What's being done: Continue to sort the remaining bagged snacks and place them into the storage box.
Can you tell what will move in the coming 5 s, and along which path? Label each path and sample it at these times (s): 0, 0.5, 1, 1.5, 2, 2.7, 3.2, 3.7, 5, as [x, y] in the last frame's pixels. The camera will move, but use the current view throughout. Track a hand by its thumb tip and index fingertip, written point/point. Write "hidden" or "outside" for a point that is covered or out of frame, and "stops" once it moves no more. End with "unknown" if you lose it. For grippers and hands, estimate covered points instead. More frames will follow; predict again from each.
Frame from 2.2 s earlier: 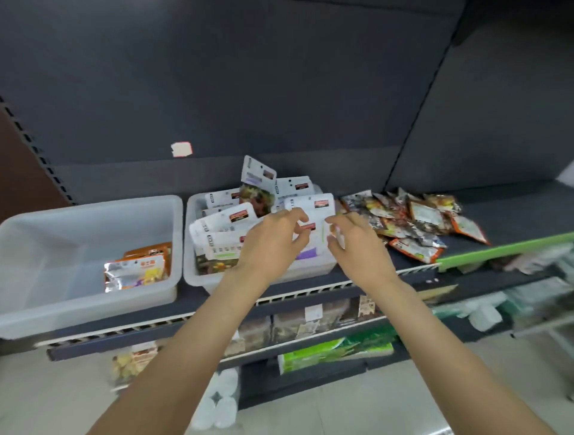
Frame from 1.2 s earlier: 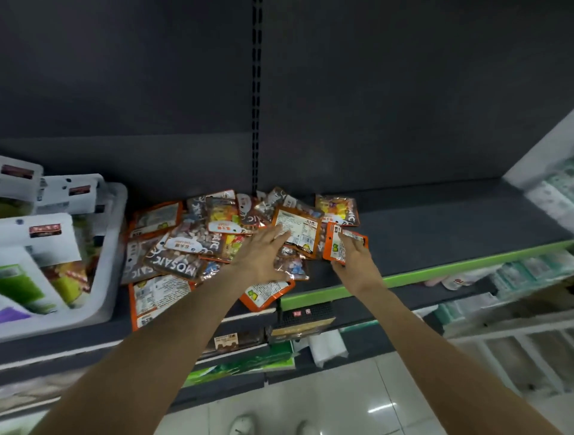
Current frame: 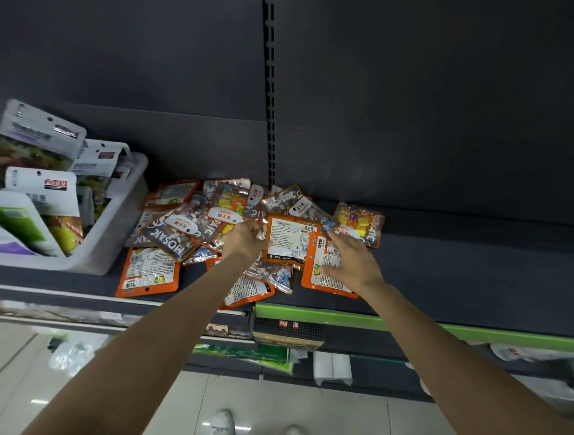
brown-edged snack packet: [290, 239] [285, 229] [205, 205] outside outside outside hidden hidden hidden
orange snack packet: [328, 265] [326, 258] [259, 218] outside outside outside outside outside hidden
left hand: [270, 242]/[260, 237] [266, 217]/[266, 211] [174, 184]/[172, 185] outside outside outside outside outside [135, 244]/[151, 232]
right hand: [319, 267]/[331, 226] [320, 236]/[323, 235] [258, 194]/[259, 196] outside outside outside outside outside [188, 289]/[210, 266]

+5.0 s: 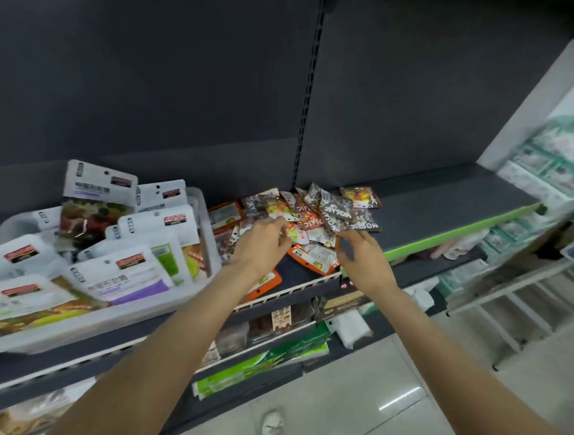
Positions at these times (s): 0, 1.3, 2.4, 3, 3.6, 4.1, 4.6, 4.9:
orange and brown snack packets: [280, 210] [280, 210] [302, 204] [296, 160] [45, 224] outside outside outside
pair of brown-edged snack packets: [334, 208] [334, 208] [333, 192] [321, 170] [153, 205] outside outside outside
left hand: [288, 233]/[286, 225] [282, 237]/[280, 213] [292, 183]/[291, 185] [275, 137]/[276, 138] outside outside outside outside
right hand: [340, 246]/[340, 230] [338, 215]/[328, 216] [338, 176]/[332, 173] [328, 146]/[322, 144] [145, 166]/[133, 163] outside outside outside

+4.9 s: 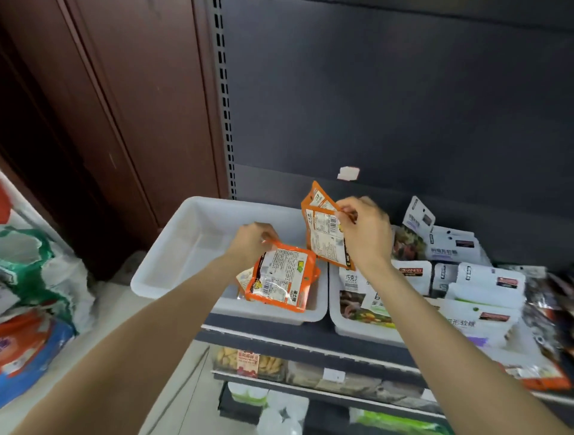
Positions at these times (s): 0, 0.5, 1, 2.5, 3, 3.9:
orange and brown snack packets: [282, 276] [272, 277] [268, 288] stops
pair of brown-edged snack packets: [326, 229] [304, 218] [288, 233] stops
left hand: [272, 246]/[275, 243] [270, 268]/[272, 235] [266, 266]/[269, 233] [308, 242]/[316, 228] outside [554, 346]/[539, 307]
right hand: [341, 211]/[337, 208] [318, 201]/[317, 198] [299, 233]/[298, 228] [342, 242]/[342, 224] outside outside

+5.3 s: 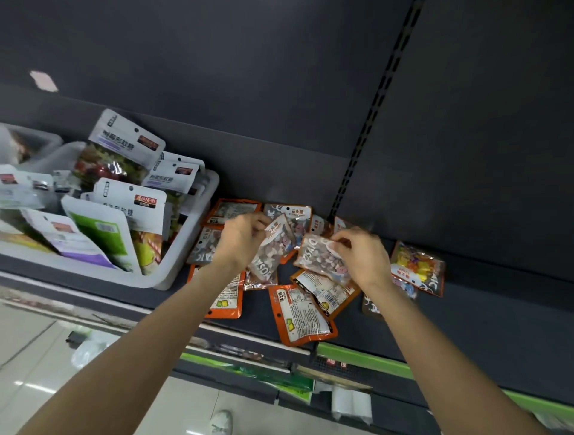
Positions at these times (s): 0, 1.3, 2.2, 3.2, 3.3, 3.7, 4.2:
clear pebble candy packet: [272, 247] outside outside outside hidden hidden hidden
clear pebble candy packet: [324, 258] outside outside outside stops
left hand: [260, 230]/[267, 222] outside outside outside outside outside outside
right hand: [332, 241]/[330, 236] outside outside outside outside outside outside/[15, 250]

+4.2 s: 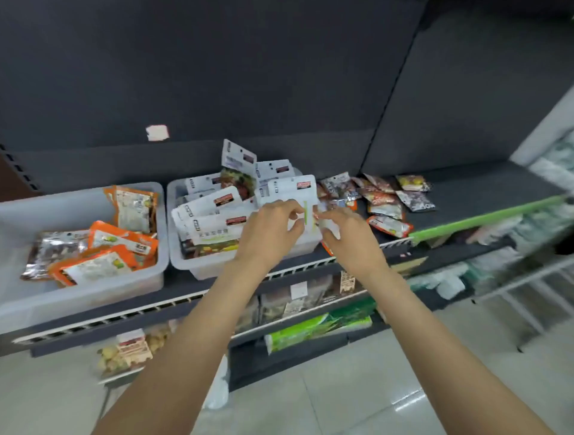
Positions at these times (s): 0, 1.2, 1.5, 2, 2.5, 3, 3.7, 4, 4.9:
clear pebble candy packet: [339, 186] [339, 186] [343, 192] [370, 168] [389, 179] [388, 168] [263, 176] [124, 209] [28, 253]
clear pebble candy packet: [416, 201] [416, 201] [416, 201] [416, 201] [415, 208] [402, 180] [298, 185] [204, 200] [78, 198]
left hand: [300, 216]/[302, 209] [350, 189]/[334, 172] [353, 196]/[331, 181] [366, 163]/[365, 165] [382, 166]/[383, 165] [378, 156]/[379, 155] [229, 162]/[235, 157] [63, 189]/[83, 181] outside/[16, 233]
right hand: [324, 226]/[319, 211] [380, 194]/[375, 182] [383, 196]/[376, 184] [395, 194]/[388, 181] [407, 201]/[395, 187] [415, 165]/[412, 164] [312, 145]/[310, 152] [205, 155]/[202, 161] [66, 161]/[57, 162]

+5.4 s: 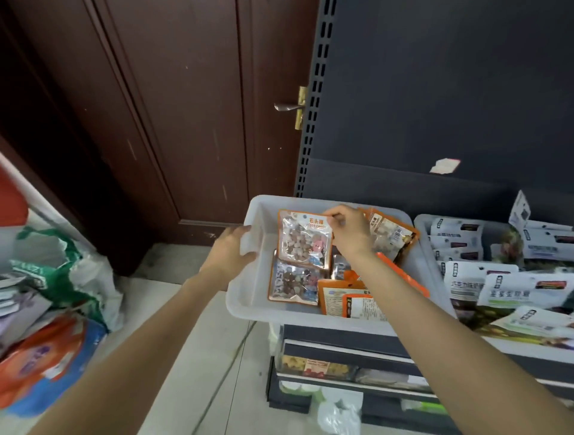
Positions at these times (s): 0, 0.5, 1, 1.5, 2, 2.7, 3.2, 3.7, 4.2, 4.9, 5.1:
clear pebble candy packet: [304, 239] [290, 269] [274, 260] [274, 260] hidden hidden hidden hidden hidden hidden hidden
left hand: [255, 254]/[248, 225] [255, 250]/[251, 226] [369, 238]/[366, 220] outside outside outside outside outside outside outside outside
right hand: [332, 216]/[323, 215] [317, 243]/[313, 233] [405, 261]/[406, 230] outside outside outside outside outside outside outside outside

